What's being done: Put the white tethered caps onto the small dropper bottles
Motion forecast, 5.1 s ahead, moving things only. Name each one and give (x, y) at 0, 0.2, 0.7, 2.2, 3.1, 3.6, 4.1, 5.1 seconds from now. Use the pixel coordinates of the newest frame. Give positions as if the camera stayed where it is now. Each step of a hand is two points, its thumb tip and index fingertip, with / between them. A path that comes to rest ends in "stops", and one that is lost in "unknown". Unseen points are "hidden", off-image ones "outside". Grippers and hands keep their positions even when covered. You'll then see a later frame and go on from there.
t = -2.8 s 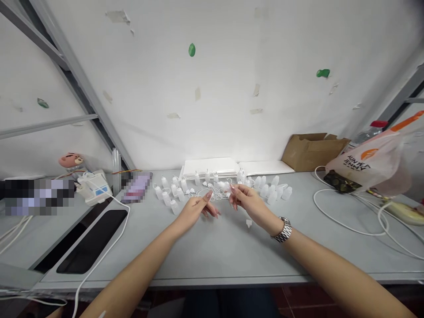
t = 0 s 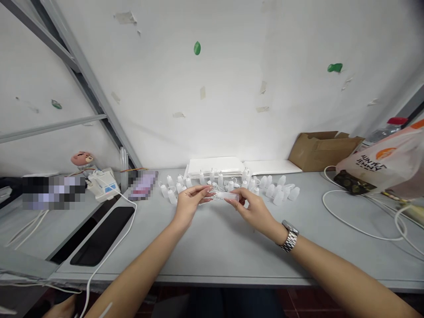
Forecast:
small translucent dropper bottle: (227, 195) (228, 190) (227, 193) (226, 197) (234, 182) (234, 163) (231, 174) hidden
left hand: (209, 188)/(210, 186) (209, 189)/(210, 186) (211, 192)/(213, 189) (211, 199)/(216, 196) (225, 211)/(222, 194) (221, 201)/(217, 189) (216, 200)/(217, 195) (211, 199)/(213, 199)
right hand: (229, 199)/(230, 196) (233, 193)/(233, 194) (232, 195)/(232, 193) (230, 198)/(231, 198) (233, 185)/(233, 181) (234, 165)/(235, 167) (231, 176)/(230, 175) (272, 184)/(277, 185)

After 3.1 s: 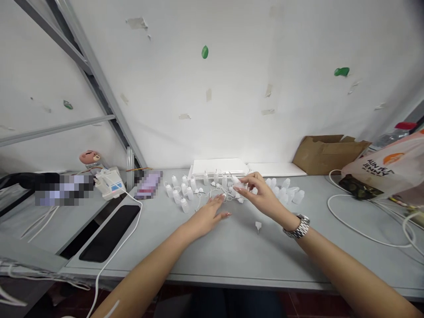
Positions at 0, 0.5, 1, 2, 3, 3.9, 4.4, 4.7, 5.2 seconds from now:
small translucent dropper bottle: (239, 184) (238, 165) (235, 175) hidden hidden hidden hidden hidden hidden
small translucent dropper bottle: hidden hidden hidden (285, 183) (270, 173) (233, 199) (233, 200) (232, 202) (239, 190)
thin white cap tether: hidden hidden hidden hidden (220, 193) (227, 211) (223, 211) (224, 211) (230, 196)
left hand: (229, 212)/(226, 195) (225, 202)/(221, 191) (220, 201)/(221, 197) (215, 200)/(217, 200) (221, 192)/(220, 192) (226, 197)/(221, 192) (228, 197)/(228, 195) (228, 200)/(227, 197) (217, 193)/(217, 186)
right hand: (239, 187)/(238, 183) (238, 167)/(240, 169) (235, 178)/(234, 177) (276, 186)/(282, 188) (271, 173)/(270, 177) (232, 204)/(225, 196) (231, 204)/(228, 201) (230, 205)/(228, 204) (242, 192)/(236, 192)

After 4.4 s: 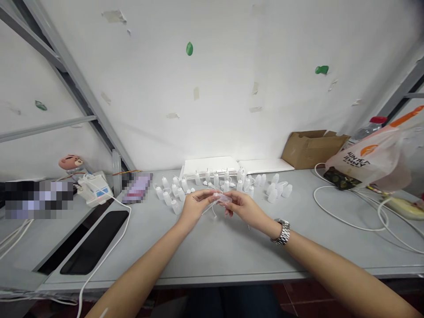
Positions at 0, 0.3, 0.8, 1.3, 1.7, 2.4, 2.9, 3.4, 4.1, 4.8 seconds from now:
small translucent dropper bottle: (224, 198) (223, 200) (229, 188) (234, 179) (234, 181) (228, 191) (224, 195) stops
white needle-tip cap: hidden hidden hidden hidden hidden (208, 184) (216, 190) stops
thin white cap tether: (214, 210) (215, 210) (221, 195) hidden hidden hidden hidden hidden (214, 206) (213, 207)
left hand: (218, 196)/(218, 193) (219, 199)/(218, 195) (208, 192)/(208, 186) (209, 184)/(209, 180) (208, 181)/(209, 182) (205, 181)/(206, 180) (213, 186)/(214, 186) (218, 189)/(219, 185) (216, 189)/(215, 186) (216, 189)/(215, 186)
right hand: (222, 203)/(219, 200) (221, 204)/(219, 202) (232, 190)/(226, 190) (238, 184)/(233, 185) (238, 184)/(231, 186) (228, 195)/(224, 195) (224, 200)/(221, 199) (226, 197)/(224, 205) (224, 198)/(228, 200) (223, 201)/(227, 203)

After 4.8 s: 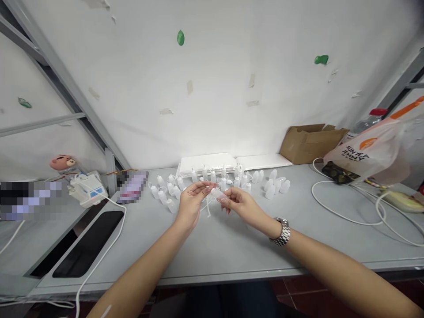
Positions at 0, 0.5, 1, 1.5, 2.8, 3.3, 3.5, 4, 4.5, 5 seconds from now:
small translucent dropper bottle: (220, 194) (220, 187) (223, 184) (222, 188) (221, 195) (221, 195) (221, 195) (221, 194) (220, 197) (221, 188)
white needle-tip cap: (214, 190) (216, 180) (218, 180) (214, 184) (211, 192) (211, 191) (211, 191) (211, 191) (211, 194) (214, 186)
thin white cap tether: (209, 206) (211, 195) (212, 185) (208, 183) hidden hidden hidden hidden hidden hidden
left hand: (212, 187)/(211, 184) (211, 184)/(212, 178) (209, 186)/(209, 182) (202, 182)/(201, 178) (204, 184)/(208, 184) (205, 183)/(210, 185) (204, 183)/(209, 186) (205, 184)/(209, 185) (206, 186)/(211, 188) (199, 180)/(210, 183)
right hand: (219, 199)/(224, 201) (226, 193)/(224, 202) (227, 187)/(227, 189) (225, 192)/(226, 192) (223, 200)/(224, 196) (223, 200)/(224, 197) (223, 199)/(224, 196) (224, 199)/(224, 196) (222, 203)/(223, 201) (225, 193)/(226, 195)

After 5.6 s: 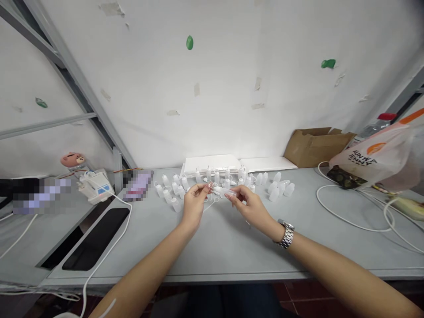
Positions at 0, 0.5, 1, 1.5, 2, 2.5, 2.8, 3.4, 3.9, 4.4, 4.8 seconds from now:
small translucent dropper bottle: (225, 191) (235, 187) (274, 158) (266, 168) (257, 179) hidden hidden hidden hidden hidden hidden
small translucent dropper bottle: hidden hidden hidden hidden hidden hidden hidden hidden (236, 180) (228, 187) (226, 186)
white needle-tip cap: (217, 189) (231, 183) (275, 153) hidden hidden hidden hidden hidden hidden hidden hidden
left hand: (211, 185)/(211, 186) (207, 183)/(208, 177) (212, 189)/(213, 181) (212, 193)/(214, 190) (209, 192)/(212, 192) (209, 191)/(210, 189) (207, 191)/(209, 188) (215, 194)/(217, 190) (208, 195)/(207, 193) (203, 187)/(206, 185) (205, 186)/(208, 185)
right hand: (229, 195)/(230, 196) (232, 192)/(233, 192) (267, 160)/(268, 159) (260, 172)/(264, 170) (256, 183)/(260, 180) (259, 166)/(259, 167) (255, 177)/(249, 175) (257, 168)/(255, 165) (240, 180)/(235, 172) (233, 184)/(233, 186) (232, 184)/(232, 184)

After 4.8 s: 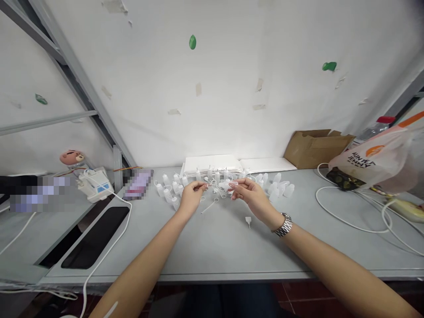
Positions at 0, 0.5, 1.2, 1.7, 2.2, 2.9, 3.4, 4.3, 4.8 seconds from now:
small translucent dropper bottle: (227, 186) (225, 186) (227, 184) (225, 187) (226, 190) (224, 192) (245, 169) (236, 174) (234, 175)
white needle-tip cap: (248, 220) (248, 220) (248, 220) (248, 220) (248, 220) (248, 220) (248, 220) (222, 205) hidden
thin white cap tether: (209, 184) (210, 184) (217, 183) (214, 183) (218, 194) (216, 209) hidden hidden hidden
left hand: (205, 185)/(208, 185) (206, 185)/(208, 188) (217, 188)/(215, 195) (210, 182)/(213, 188) (219, 188)/(215, 180) (221, 192)/(220, 184) (229, 205)/(235, 201) (221, 197)/(228, 197) (226, 206)/(235, 204)
right hand: (233, 184)/(233, 184) (229, 187)/(234, 186) (232, 186)/(236, 185) (228, 192)/(232, 190) (227, 196)/(230, 192) (227, 196)/(230, 200) (249, 173)/(247, 179) (244, 177)/(242, 183) (242, 179)/(241, 185)

